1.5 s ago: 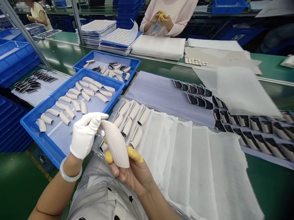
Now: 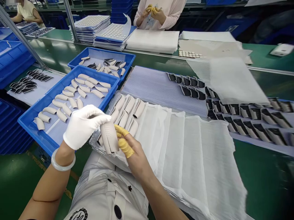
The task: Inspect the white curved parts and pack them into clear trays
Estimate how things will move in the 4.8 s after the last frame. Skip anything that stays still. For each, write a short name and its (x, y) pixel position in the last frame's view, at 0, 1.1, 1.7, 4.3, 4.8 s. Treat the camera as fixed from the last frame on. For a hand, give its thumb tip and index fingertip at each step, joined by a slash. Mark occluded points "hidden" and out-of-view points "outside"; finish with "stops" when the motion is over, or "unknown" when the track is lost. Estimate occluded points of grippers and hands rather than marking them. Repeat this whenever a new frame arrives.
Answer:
white curved ribbed part: (109, 136) (109, 140) (102, 144) (104, 142) (111, 136)
left hand: (107, 116)/(105, 118) (109, 118)/(109, 118) (99, 115)/(98, 116) unknown
right hand: (115, 137)/(107, 128) (111, 128)/(107, 138) (95, 170)/(102, 132) (110, 140)/(109, 149) (117, 138)/(112, 128)

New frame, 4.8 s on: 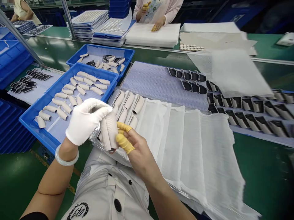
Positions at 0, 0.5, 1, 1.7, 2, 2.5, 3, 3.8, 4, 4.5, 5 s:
white curved ribbed part: (109, 130) (108, 130) (109, 132) (110, 127) (109, 130) (113, 133) (112, 132) (118, 126) (120, 128) (125, 130) (139, 126)
left hand: (109, 107)/(108, 108) (108, 106)/(109, 108) (108, 107)/(105, 112) (114, 123)/(108, 108) (100, 107)/(104, 109) (114, 116)/(109, 110) (111, 109)/(105, 111) (115, 113)/(115, 105) (121, 115)/(120, 105) (128, 112)/(120, 117) (136, 108)/(132, 109)
right hand: (115, 132)/(110, 123) (109, 138)/(102, 128) (113, 137)/(104, 129) (117, 130)/(105, 133) (117, 130)/(103, 137) (120, 131)/(107, 137) (114, 133)/(103, 133) (125, 131)/(117, 123) (121, 135)/(120, 124) (150, 137)/(143, 138) (145, 137)/(154, 136)

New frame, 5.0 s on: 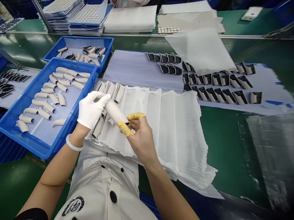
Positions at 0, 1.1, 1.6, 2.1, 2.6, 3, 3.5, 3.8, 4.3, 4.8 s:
white curved ribbed part: (116, 113) (104, 129) (108, 132) (109, 131) (109, 131) (109, 130) (104, 132) stops
white curved tapered shell: (59, 123) (59, 123) (59, 123) (59, 123) (59, 123) (59, 123) (64, 122) (63, 122) (46, 126) (46, 126)
left hand: (108, 96)/(106, 98) (102, 115)/(103, 116) (111, 118)/(111, 120) (110, 118)/(110, 121) (110, 124)/(108, 121) (106, 128)/(105, 128) (60, 120)/(61, 117) (63, 126)/(65, 124) (58, 102)/(59, 103) (68, 93)/(67, 90)
right hand: (117, 122)/(127, 120) (115, 119)/(113, 117) (114, 132)/(113, 131) (110, 140)/(109, 138) (108, 142)/(107, 142) (126, 118)/(125, 120) (80, 103)/(80, 102) (63, 103)/(66, 99) (78, 90)/(81, 86) (81, 85)/(83, 81)

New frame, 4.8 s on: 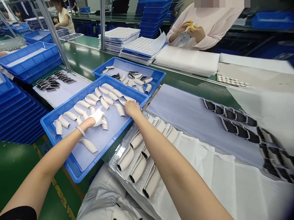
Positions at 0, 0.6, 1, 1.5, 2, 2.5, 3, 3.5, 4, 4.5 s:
white curved shell, black inside: (104, 122) (112, 143) (123, 165) (127, 166) (149, 195) (164, 216) (161, 198) (157, 187) (155, 185) (142, 176)
white curved shell, black inside: (124, 103) (115, 131) (128, 153) (137, 166) (161, 188) (176, 205) (169, 190) (166, 180) hidden hidden
left hand: (111, 113)/(110, 109) (105, 130)/(105, 130) (115, 146)/(118, 148) (141, 171)/(133, 158) (157, 181)/(151, 159) (152, 167)/(152, 153) (143, 152)/(142, 142) (139, 156)/(144, 142) (140, 152)/(142, 149) (142, 154)/(139, 154)
right hand: (122, 107)/(125, 104) (119, 139)/(114, 134) (131, 173)/(126, 152) (134, 199)/(133, 168) (165, 215)/(147, 181) outside/(151, 201) (181, 209)/(154, 203) (174, 197)/(152, 190) (170, 196)/(141, 187) (146, 189)/(137, 162)

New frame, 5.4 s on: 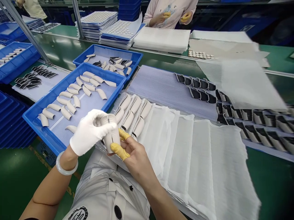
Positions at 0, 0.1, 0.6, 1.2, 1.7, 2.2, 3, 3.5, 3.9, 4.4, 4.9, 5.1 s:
white curved shell, black inside: (108, 136) (107, 137) (108, 138) (111, 143) (113, 142) (115, 140) (119, 146) (121, 138) (123, 144) (123, 135) (124, 139) (130, 138)
white curved shell, black inside: (115, 133) (114, 135) (115, 136) (120, 139) (120, 136) (121, 129) hidden hidden hidden hidden (130, 138) (136, 136)
left hand: (113, 124)/(107, 118) (111, 120)/(106, 120) (104, 113)/(108, 118) (104, 114)/(107, 120) (116, 127)/(111, 120) (104, 112)/(113, 121) (118, 116)/(112, 121) unknown
right hand: (108, 142)/(108, 127) (107, 144)/(107, 129) (107, 150)/(107, 132) (117, 151)/(108, 132) (117, 149)/(109, 133) (124, 144)/(110, 144) (125, 147)/(106, 142) (122, 137)/(115, 143) (127, 141)/(112, 142) (131, 143)/(119, 135) (130, 147)/(126, 134) (156, 147)/(143, 142)

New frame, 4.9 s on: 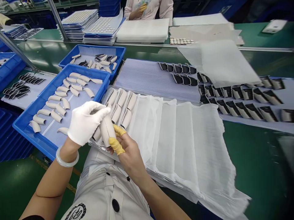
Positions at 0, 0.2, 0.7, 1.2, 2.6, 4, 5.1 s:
white curved shell, black inside: (105, 130) (111, 128) (124, 123) (141, 107) (140, 103) stops
white curved shell, black inside: (110, 128) (116, 126) (127, 121) (144, 108) (143, 104) stops
white curved shell, black inside: (89, 92) (89, 92) (89, 92) (89, 92) (89, 92) (82, 125) (91, 129)
white curved shell, black inside: (96, 81) (96, 81) (96, 81) (96, 81) (96, 81) (72, 114) (88, 115)
left hand: (108, 108)/(105, 109) (112, 105)/(106, 111) (123, 104)/(117, 108) (143, 96)/(142, 97) (90, 88)/(89, 85) (77, 119)/(75, 107) (97, 142)/(86, 106)
right hand: (109, 136)/(108, 125) (129, 131)/(121, 130) (133, 125)/(138, 132) (146, 117)/(150, 114) (109, 90)/(108, 87) (76, 128)/(78, 119) (85, 133)/(90, 124)

